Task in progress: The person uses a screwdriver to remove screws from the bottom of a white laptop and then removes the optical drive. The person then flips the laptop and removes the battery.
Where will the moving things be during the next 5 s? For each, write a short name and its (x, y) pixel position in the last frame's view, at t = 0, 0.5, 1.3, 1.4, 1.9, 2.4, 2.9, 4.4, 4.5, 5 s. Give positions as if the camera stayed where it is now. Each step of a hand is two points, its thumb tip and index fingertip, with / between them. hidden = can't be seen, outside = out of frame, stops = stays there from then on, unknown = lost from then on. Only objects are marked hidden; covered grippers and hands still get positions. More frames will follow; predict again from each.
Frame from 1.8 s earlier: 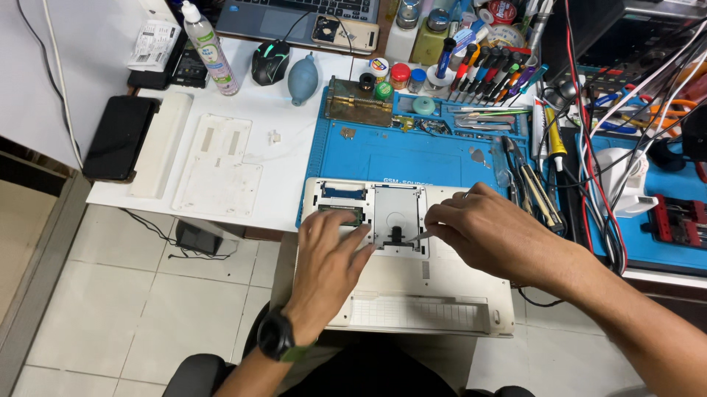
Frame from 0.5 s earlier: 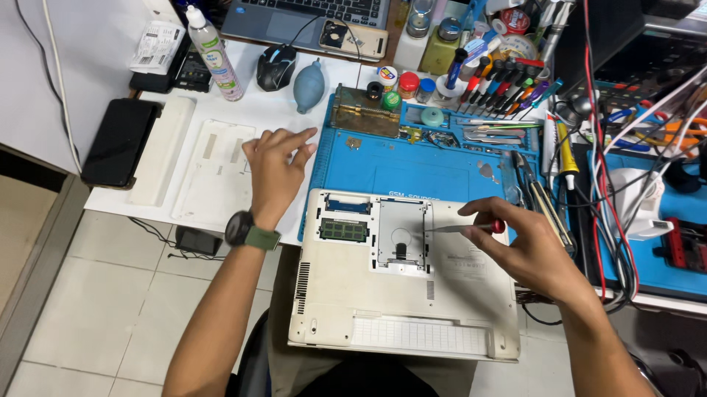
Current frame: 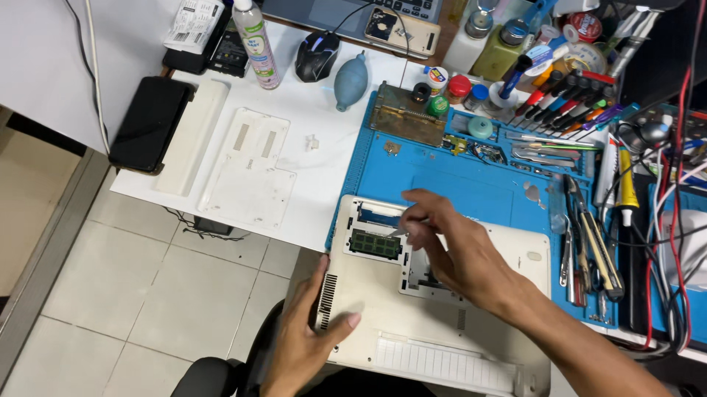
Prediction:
right hand: (415, 230)/(408, 200) (356, 235)/(344, 204) (347, 238)/(336, 209) (347, 241)/(339, 213) (346, 241)/(342, 231) (339, 220)/(360, 233) (348, 230)/(312, 223) (359, 223)/(335, 229) (324, 240)/(352, 230) (325, 240)/(359, 236)

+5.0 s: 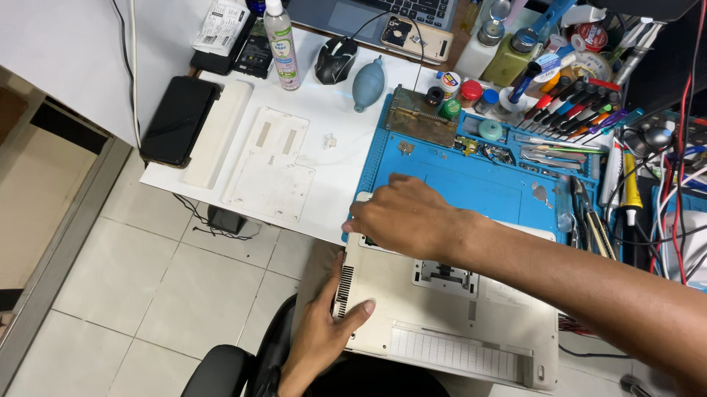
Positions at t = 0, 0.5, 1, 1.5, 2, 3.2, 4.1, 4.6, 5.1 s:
white laptop: (449, 297) (447, 297) (448, 293) (446, 289) (451, 282) (446, 291) stops
red-capped screwdriver: hidden hidden (384, 223) (450, 215) (440, 219) hidden hidden hidden hidden
left hand: (371, 301)/(340, 252) (350, 273)/(336, 242) (372, 234)/(370, 234) (376, 233)/(372, 230) (374, 225)/(372, 223) (349, 253)/(349, 239) (357, 271)/(343, 246) (358, 273)/(343, 246) (368, 256)/(360, 232)
right hand: (347, 232)/(378, 230) (394, 218)/(390, 239) (397, 218)/(404, 225) (463, 221)/(453, 218) (453, 225)/(449, 220) (454, 208)/(451, 226) (436, 223)/(429, 231) (414, 203)/(420, 198) (421, 229)/(423, 215)

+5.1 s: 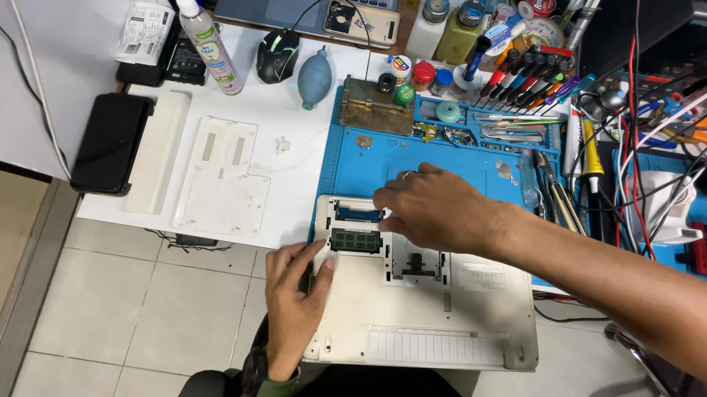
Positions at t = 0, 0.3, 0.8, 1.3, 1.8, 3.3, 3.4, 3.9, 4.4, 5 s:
red-capped screwdriver: hidden hidden hidden (396, 209) (414, 177) (335, 191) (336, 191) (348, 172) (336, 186) (334, 187)
left hand: (333, 265)/(322, 241) (360, 232)/(366, 221) (367, 227)/(372, 222) (385, 220)/(382, 213) (357, 159)/(349, 157) (318, 212)/(321, 202) stops
right hand: (384, 229)/(385, 213) (380, 221)/(396, 211) (383, 225)/(394, 217) (406, 206)/(407, 207) (424, 176)/(418, 178) (325, 175)/(326, 177) (323, 170)/(320, 173) (347, 151)/(337, 150) (324, 166)/(332, 170) (339, 176)/(345, 183)

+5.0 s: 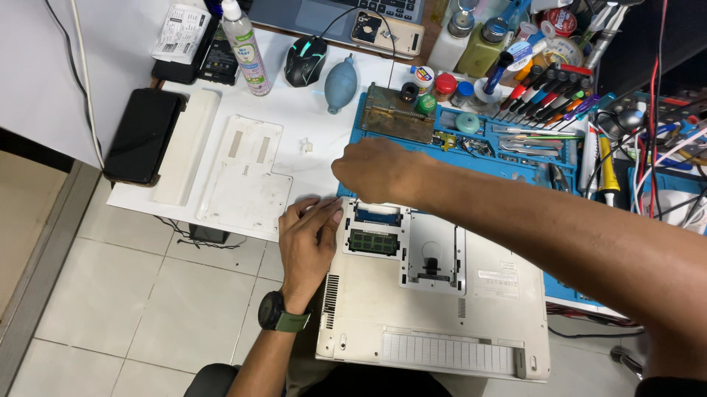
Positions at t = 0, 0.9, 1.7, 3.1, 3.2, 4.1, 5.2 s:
red-capped screwdriver: (356, 189) (354, 190) (356, 194) (592, 247) (557, 238) (458, 228) (431, 258)
left hand: (340, 212)/(343, 203) (337, 213)/(342, 202) (339, 214)/(343, 205) (384, 164)/(395, 149) (422, 207)/(417, 178) (431, 262)/(432, 209) (428, 255)/(429, 209)
right hand: (361, 179)/(367, 186) (348, 182)/(340, 180) (346, 182)/(354, 180) (561, 230)/(565, 225) (542, 239)/(545, 229) (443, 255)/(452, 212) (433, 261)/(433, 260)

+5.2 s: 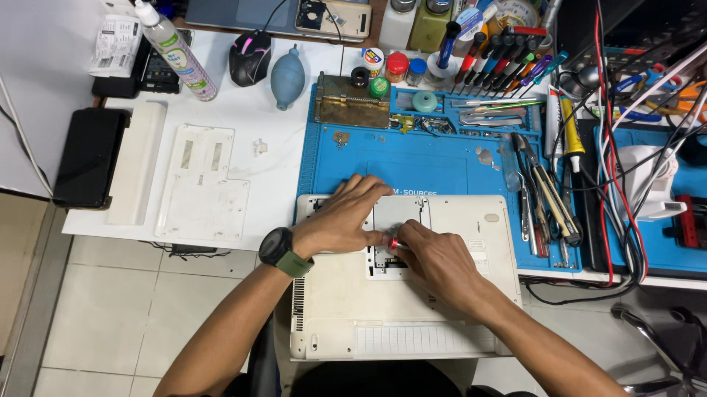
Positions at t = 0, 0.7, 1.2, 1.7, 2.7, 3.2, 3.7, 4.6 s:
white laptop: (407, 277) (407, 277) (407, 277) (407, 277) (405, 313) (406, 308) (409, 304) (421, 309)
red-capped screwdriver: (398, 246) (401, 264) (494, 261) (565, 307) (552, 364) (550, 356) (553, 337) (556, 324)
gray metal drive caddy: (400, 225) (388, 229) (205, 185) (211, 187) stops
left hand: (393, 244)/(391, 196) (372, 227)/(353, 182) (183, 180)/(178, 163) (245, 251)/(244, 259) (297, 353)/(271, 323) (259, 384)/(273, 322) outside/(276, 328) outside/(284, 344)
right hand: (400, 249)/(400, 248) (398, 261)/(405, 251) (476, 260)/(483, 254) (546, 285)/(532, 305) (529, 349)/(529, 344) (528, 341)/(527, 340) (534, 324)/(528, 327) (540, 313)/(530, 318)

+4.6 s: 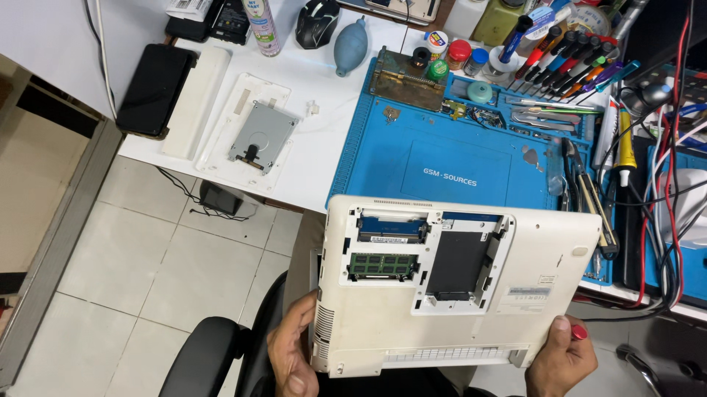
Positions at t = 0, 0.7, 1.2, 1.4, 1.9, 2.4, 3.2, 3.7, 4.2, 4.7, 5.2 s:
white laptop: (447, 289) (450, 284) (462, 257) (468, 248) (468, 255) (422, 252) (416, 248) (415, 247) (405, 259) (401, 274) (389, 314)
red-capped screwdriver: (577, 333) (597, 362) (610, 317) (616, 308) (643, 332) (574, 307) (549, 252) (546, 252) (534, 263) (549, 275) (519, 304)
left hand: (295, 387)/(314, 291) (275, 319)/(307, 268) (281, 266)/(343, 239) (292, 260)/(357, 232) (283, 226)/(345, 214) (317, 243)/(318, 219) (323, 240)/(312, 216) (322, 238)/(313, 218) (318, 255)/(299, 232) (310, 276)/(292, 245) (300, 325)/(283, 294)
right hand: (563, 319)/(549, 324) (572, 342)/(563, 348) (588, 294)/(603, 349) (592, 284)/(605, 336) (616, 304)/(613, 359) (551, 294)/(546, 310) (533, 258)/(536, 249) (529, 260)/(536, 250) (515, 275)/(529, 260) (530, 289)/(531, 264) (506, 319)/(508, 302)

